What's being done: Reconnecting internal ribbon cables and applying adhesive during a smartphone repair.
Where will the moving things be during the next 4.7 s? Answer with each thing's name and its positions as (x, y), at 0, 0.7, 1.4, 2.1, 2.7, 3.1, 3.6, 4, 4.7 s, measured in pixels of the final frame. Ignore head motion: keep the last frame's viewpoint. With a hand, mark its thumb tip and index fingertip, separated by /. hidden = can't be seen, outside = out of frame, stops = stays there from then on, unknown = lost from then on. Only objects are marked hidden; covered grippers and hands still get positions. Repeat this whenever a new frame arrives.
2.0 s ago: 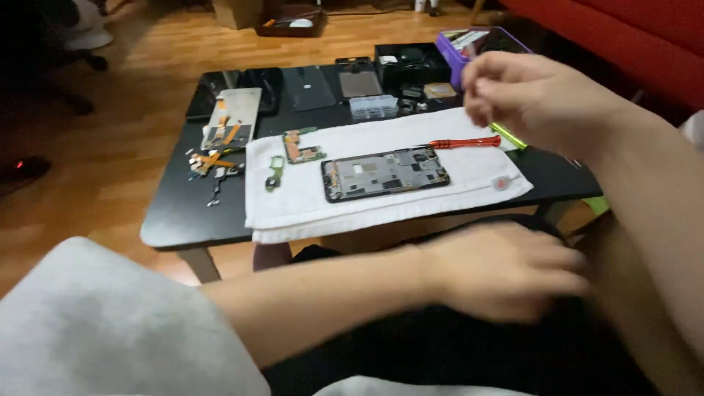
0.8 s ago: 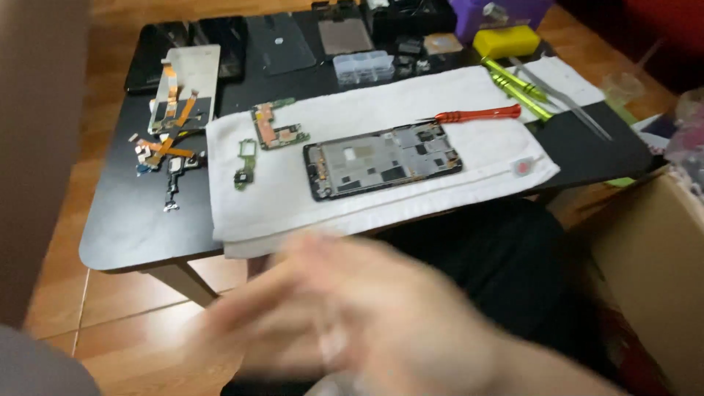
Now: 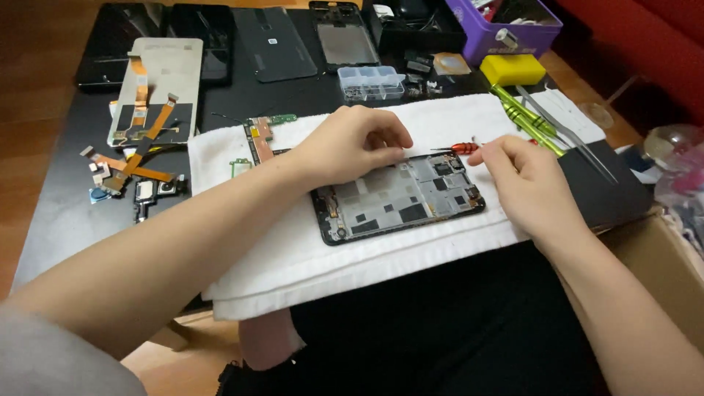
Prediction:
white cotton swab: (500, 160) (436, 165) (426, 173) (418, 164) (420, 170) (426, 183) (417, 164) (423, 174) (427, 175)
left hand: (405, 155)/(409, 150) (403, 153)/(405, 152) (403, 160)/(408, 162) stops
right hand: (492, 145)/(473, 167) (444, 165)/(441, 161) (439, 177)/(427, 173) (433, 171)/(422, 174) (435, 174)/(423, 177) (441, 182)/(428, 184) (434, 168)/(420, 170) (434, 178)/(423, 179) (441, 178)/(427, 177)

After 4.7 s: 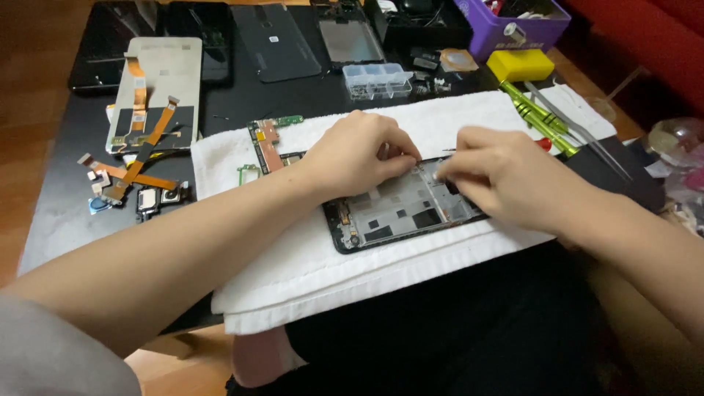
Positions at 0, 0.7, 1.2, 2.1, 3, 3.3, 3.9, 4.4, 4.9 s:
white cotton swab: (437, 176) (437, 165) (438, 174) hidden hidden hidden (434, 178) (482, 143) (572, 124)
left hand: (410, 163)/(417, 164) (410, 162)/(417, 165) (410, 162)/(417, 166) (411, 160)/(417, 163) (409, 159)/(416, 163) (410, 159)/(416, 158) (411, 156)/(415, 148) (414, 153)/(419, 156) (463, 48)/(465, 46)
right hand: (451, 179)/(436, 178) (452, 174)/(436, 173) (453, 178)/(436, 177) (452, 176)/(436, 176) (447, 176)/(436, 178) (449, 176)/(437, 181) (449, 173)/(445, 186) (494, 149)/(479, 145) (583, 116)/(564, 119)

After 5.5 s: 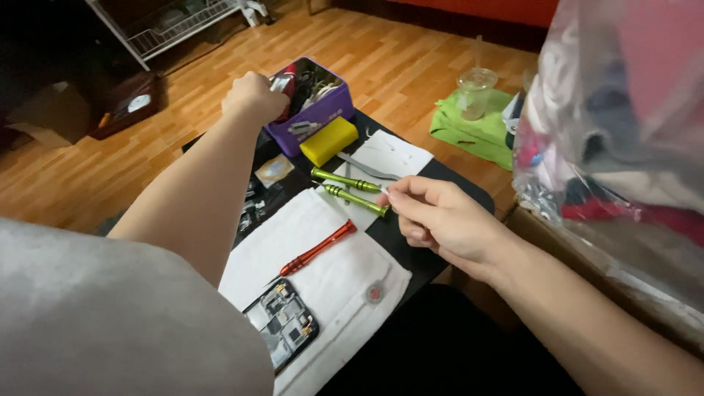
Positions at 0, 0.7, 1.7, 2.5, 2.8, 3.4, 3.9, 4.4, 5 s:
white cotton swab: (386, 191) (395, 186) (407, 181) (409, 185) (412, 186) (406, 184) hidden hidden hidden
red adhesive tube: (287, 86) (302, 69) (302, 69) (309, 61) (305, 66) (239, 96) (269, 286) (275, 276) (266, 305)
red tube cap: hidden hidden hidden hidden hidden (302, 77) (349, 240) (337, 230) (337, 240)
left hand: (280, 102)/(274, 95) (280, 89)/(285, 87) (290, 103)/(284, 92) (293, 94)/(286, 83) (279, 76)/(280, 66) (200, 89)/(204, 102) (236, 262)/(249, 254) (295, 264)/(296, 250) (315, 263)/(323, 280)
right hand: (393, 196)/(379, 203) (401, 190)/(387, 202) (412, 185)/(400, 197) (416, 188)/(401, 198) (418, 187)/(410, 203) (381, 204)/(396, 208) (314, 202)/(343, 231) (319, 209)/(346, 244) (321, 219)/(326, 249)

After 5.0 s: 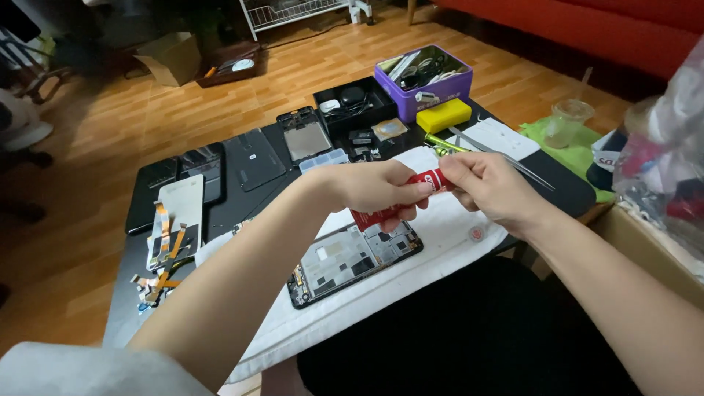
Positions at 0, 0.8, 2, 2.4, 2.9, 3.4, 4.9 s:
white cotton swab: hidden hidden hidden hidden (418, 178) (413, 146) (422, 116)
red adhesive tube: (396, 201) (365, 208) (349, 208) (335, 190) (354, 165) (351, 160) (364, 163)
red tube cap: (447, 178) (414, 175) (395, 180) (407, 155) (389, 158) (382, 159) (391, 163)
left hand: (427, 191)/(423, 211) (390, 154)/(402, 212) (372, 155)/(388, 208) (377, 172)/(382, 185) (397, 178)/(393, 153) (389, 179)/(378, 165) (400, 184)/(388, 167)
right hand: (440, 158)/(433, 186) (408, 184)/(405, 175) (392, 177)/(393, 180) (414, 146)/(406, 170) (400, 143)/(397, 170) (427, 148)/(418, 142) (422, 129)/(416, 131)

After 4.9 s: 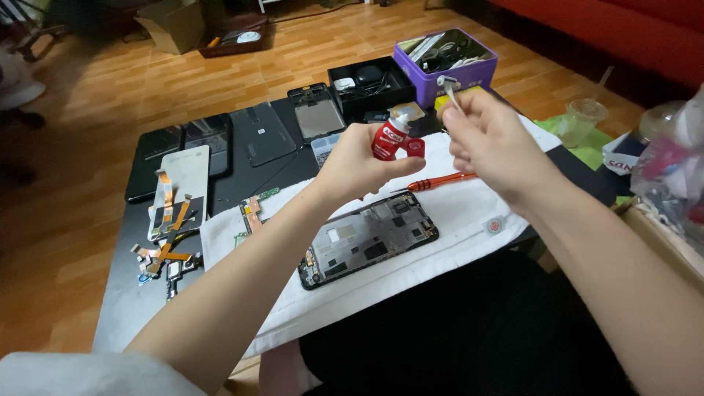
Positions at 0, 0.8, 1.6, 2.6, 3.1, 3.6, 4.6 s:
white cotton swab: (453, 99) (492, 73) (441, 105) (462, 96) (464, 98) (453, 117) (530, 32)
red adhesive tube: (386, 145) (391, 142) (402, 160) (406, 153) (415, 159) (422, 166) (439, 70)
red tube cap: (415, 147) (444, 110) (425, 143) (427, 142) (428, 151) (447, 153) (476, 60)
left hand: (423, 170)/(410, 152) (426, 164)/(420, 149) (421, 185)/(406, 174) (425, 143)/(427, 148) (420, 142)/(419, 162) (429, 195)/(418, 149) (338, 193)/(345, 185)
right hand: (453, 113)/(444, 115) (447, 121)/(489, 114) (421, 131)/(464, 134) (429, 136)/(458, 137) (429, 146)/(448, 132) (428, 147)/(440, 137) (517, 28)/(523, 40)

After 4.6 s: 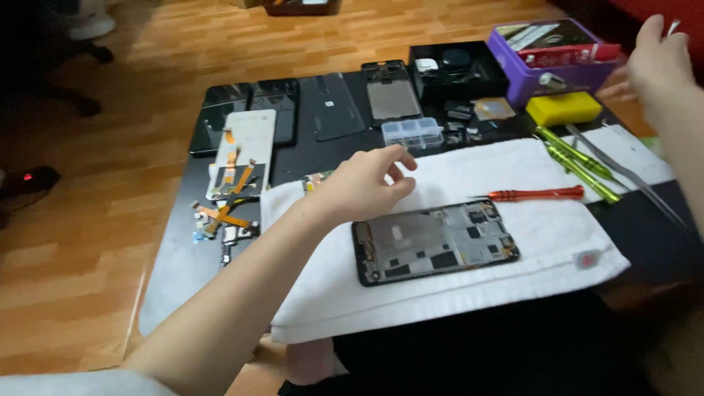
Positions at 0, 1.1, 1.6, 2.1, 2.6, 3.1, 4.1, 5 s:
white cotton swab: (671, 29) (475, 217) (465, 217) (463, 220) (461, 219) (462, 216) (457, 215) (458, 224)
left hand: (411, 181)/(416, 174) (436, 209)/(439, 207) stops
right hand: (657, 22)/(656, 38) (476, 220)/(472, 217) (475, 217)/(470, 220) (476, 218)/(471, 224) (476, 219)/(472, 228) (476, 217)/(476, 227) (471, 217)/(470, 227) (472, 222)/(475, 235)

